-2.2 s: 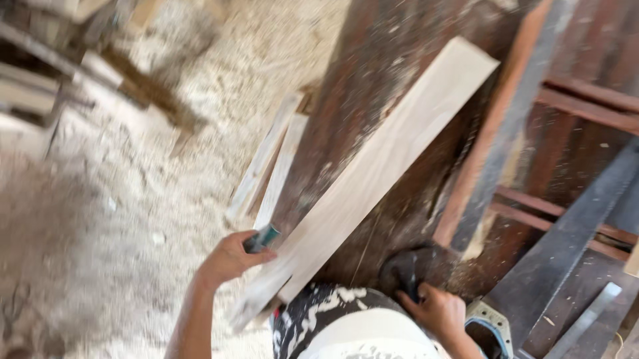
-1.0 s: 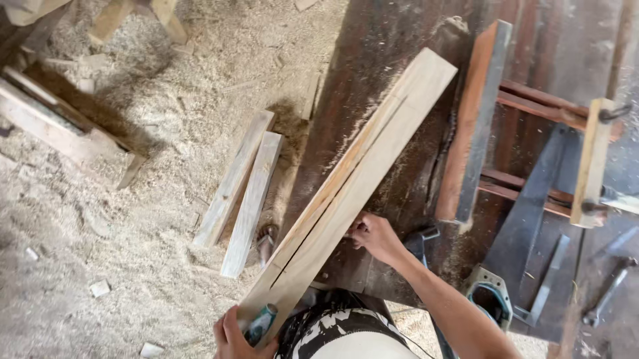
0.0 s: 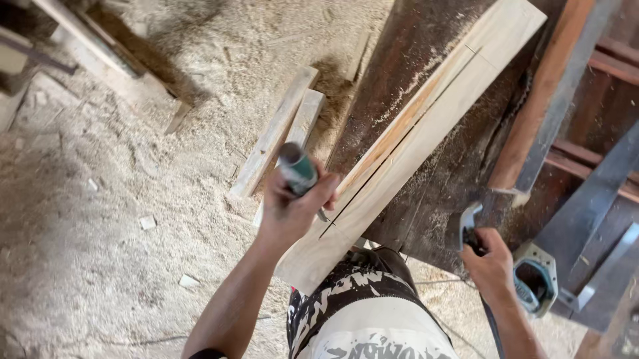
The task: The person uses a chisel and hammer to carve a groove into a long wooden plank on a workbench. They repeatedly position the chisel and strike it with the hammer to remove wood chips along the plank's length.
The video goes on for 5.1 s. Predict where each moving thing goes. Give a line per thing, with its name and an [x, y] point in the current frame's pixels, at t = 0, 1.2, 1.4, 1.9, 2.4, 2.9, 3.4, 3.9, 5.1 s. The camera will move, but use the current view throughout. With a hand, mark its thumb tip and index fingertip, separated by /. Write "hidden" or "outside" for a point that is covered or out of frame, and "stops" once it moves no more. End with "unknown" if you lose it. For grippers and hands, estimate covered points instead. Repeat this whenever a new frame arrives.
teal-handled chisel: [303, 179] [318, 173] [296, 189] [327, 170] [324, 203] [329, 206] [335, 216] [334, 215] [335, 221]
black-handled claw hammer: [479, 261] [427, 217] [416, 217] [476, 262] [443, 274] [436, 287] [392, 315] [420, 285] [368, 255]
left hand: [328, 181]/[322, 184] [338, 171]/[327, 167] [329, 185]/[315, 180] [342, 195]/[334, 175] [346, 209]/[333, 197] [351, 213]/[341, 203] [349, 222]/[345, 216] [349, 228]/[347, 218] [353, 235]/[352, 219]
right hand: [461, 246]/[468, 237] [436, 219]/[448, 178] [427, 221]/[434, 180] [480, 265]/[487, 215] [451, 278]/[463, 226] [449, 291]/[456, 233] [415, 300]/[422, 243] [367, 260]/[363, 215] [391, 244]/[389, 200]

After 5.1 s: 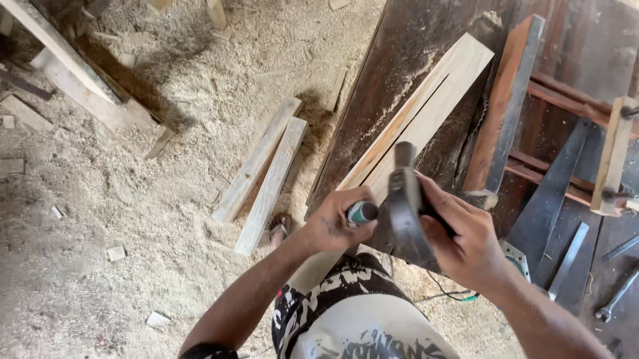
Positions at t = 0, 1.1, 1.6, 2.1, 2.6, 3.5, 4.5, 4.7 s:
teal-handled chisel: [358, 214] [370, 186] [312, 260] [388, 155] [406, 161] [326, 216] [349, 250] [372, 205]
black-handled claw hammer: [421, 209] [424, 228] [454, 255] [458, 259] [435, 299] [425, 337] [406, 332] [397, 342]
left hand: [376, 226]/[375, 210] [380, 197]/[378, 192] [343, 253]/[341, 242] [389, 176]/[392, 160] [412, 185]/[413, 177] [359, 217]/[350, 217] [372, 248]/[355, 242] [396, 217]/[386, 214]
right hand: [422, 218]/[419, 179] [425, 192]/[412, 186] [468, 227]/[456, 216] [473, 237]/[460, 220] [447, 286]/[445, 271] [442, 322]/[426, 311] [424, 330]/[407, 319] [418, 331]/[407, 322]

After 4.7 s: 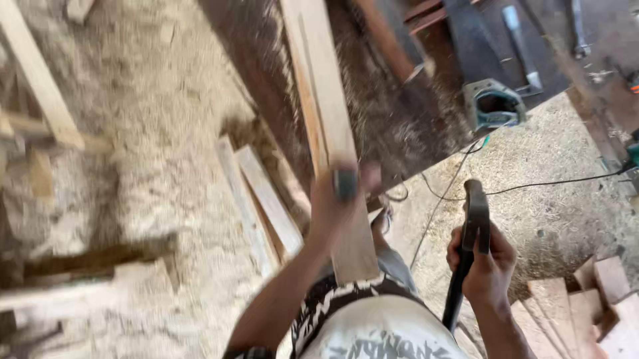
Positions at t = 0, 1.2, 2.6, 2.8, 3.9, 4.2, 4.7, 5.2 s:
teal-handled chisel: [344, 185] [360, 281] [334, 155] [359, 258] [303, 185] [326, 162] [346, 169] [355, 165]
black-handled claw hammer: [468, 251] [467, 247] [415, 251] [441, 235] [469, 166] [469, 193] [474, 207] [482, 112]
left hand: [370, 175]/[361, 178] [400, 280]/[379, 288] [364, 160]/[352, 166] [382, 256]/[377, 264] [324, 165]/[315, 170] [353, 151]/[345, 159] [377, 168]/[366, 171] [381, 169]/[369, 177]
right hand: [474, 229]/[460, 229] [478, 228]/[463, 219] [377, 273]/[372, 251] [405, 218]/[398, 220] [431, 141]/[438, 149] [445, 163]/[445, 168] [469, 191]/[452, 178] [462, 139]/[461, 72]

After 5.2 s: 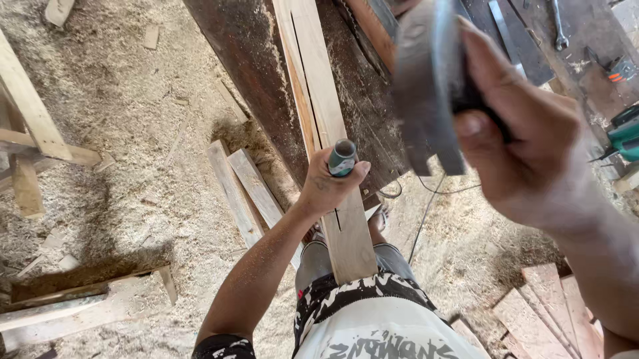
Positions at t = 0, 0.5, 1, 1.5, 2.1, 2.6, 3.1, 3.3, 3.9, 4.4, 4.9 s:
teal-handled chisel: [340, 163] [332, 154] [336, 155] [336, 170] [317, 184] [339, 178] [345, 181] [346, 182] [348, 184] [336, 183] [327, 185]
black-handled claw hammer: [459, 100] [465, 87] [375, 84] [365, 149] [450, 152] [436, 136] [466, 119] [384, 170] [428, 105] [482, 60] [454, 151]
left hand: [366, 164]/[355, 173] [357, 161]/[350, 167] [360, 167]/[354, 170] [356, 173]/[348, 178] [344, 190]/[335, 196] [362, 189]/[351, 191] [365, 192]/[353, 194] [367, 193]/[365, 185] [371, 198]/[364, 195] [358, 193]/[354, 193] [348, 204]/[343, 197]
right hand: [441, 129]/[435, 60] [388, 114]/[365, 97] [381, 140]/[361, 104] [355, 153]/[334, 110] [445, 144]/[426, 99] [434, 152]/[418, 95] [466, 134]/[454, 63] [385, 175]/[362, 132] [413, 173]/[405, 118] [413, 137]/[394, 88] [437, 145]/[426, 94]

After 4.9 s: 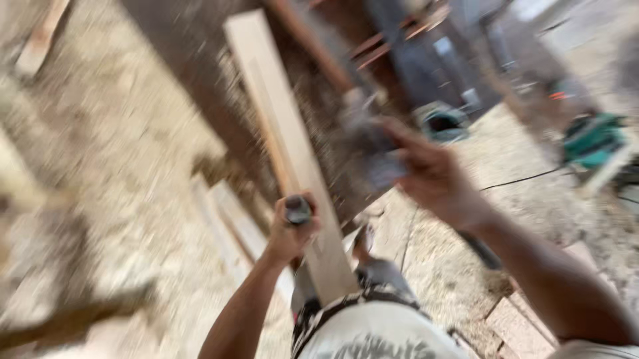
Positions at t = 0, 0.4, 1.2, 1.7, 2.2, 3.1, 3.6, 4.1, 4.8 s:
long pale wooden plank: [292, 155] [292, 155] [292, 155] [292, 155] [292, 155] [292, 155] [292, 155] [284, 153] [288, 135]
teal-handled chisel: [298, 211] [278, 230] [266, 215] [285, 207] [299, 203] [234, 226] [300, 214] [292, 217] [276, 205]
black-handled claw hammer: [404, 170] [396, 180] [365, 196] [362, 185] [342, 192] [386, 187] [357, 180] stops
thin wooden offcut strip: hidden hidden hidden hidden hidden [259, 156] [259, 156] [264, 146] [256, 133]
left hand: [320, 227]/[314, 221] [304, 232]/[296, 234] [291, 206]/[285, 198] [303, 205]/[292, 187] [312, 201]/[306, 196] [249, 222]/[245, 220] [315, 221]/[296, 226] [314, 221]/[302, 224] [303, 222]/[297, 224]
right hand: [389, 166]/[372, 120] [407, 179]/[386, 145] [305, 213]/[278, 172] [305, 199]/[270, 161] [324, 187]/[296, 159] [366, 168]/[363, 161] [339, 172]/[341, 159] [333, 224]/[335, 202] [341, 220]/[335, 211]

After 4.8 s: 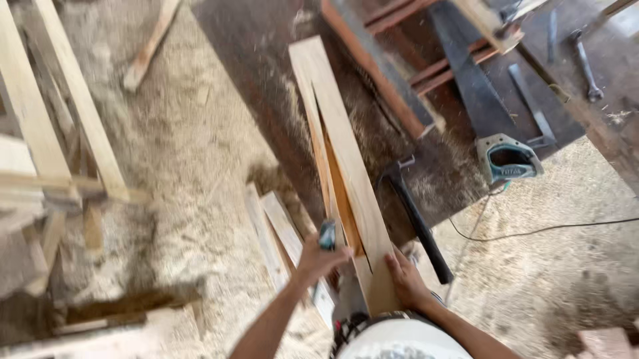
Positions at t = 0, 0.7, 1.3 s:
long pale wooden plank: [351, 177] [352, 183] [342, 192]
teal-handled chisel: [326, 236] [331, 237] [188, 266]
thin wooden offcut strip: [323, 170] [325, 172] [230, 215]
left hand: [349, 259]/[342, 259] [350, 255]/[339, 258] [218, 282]/[207, 289]

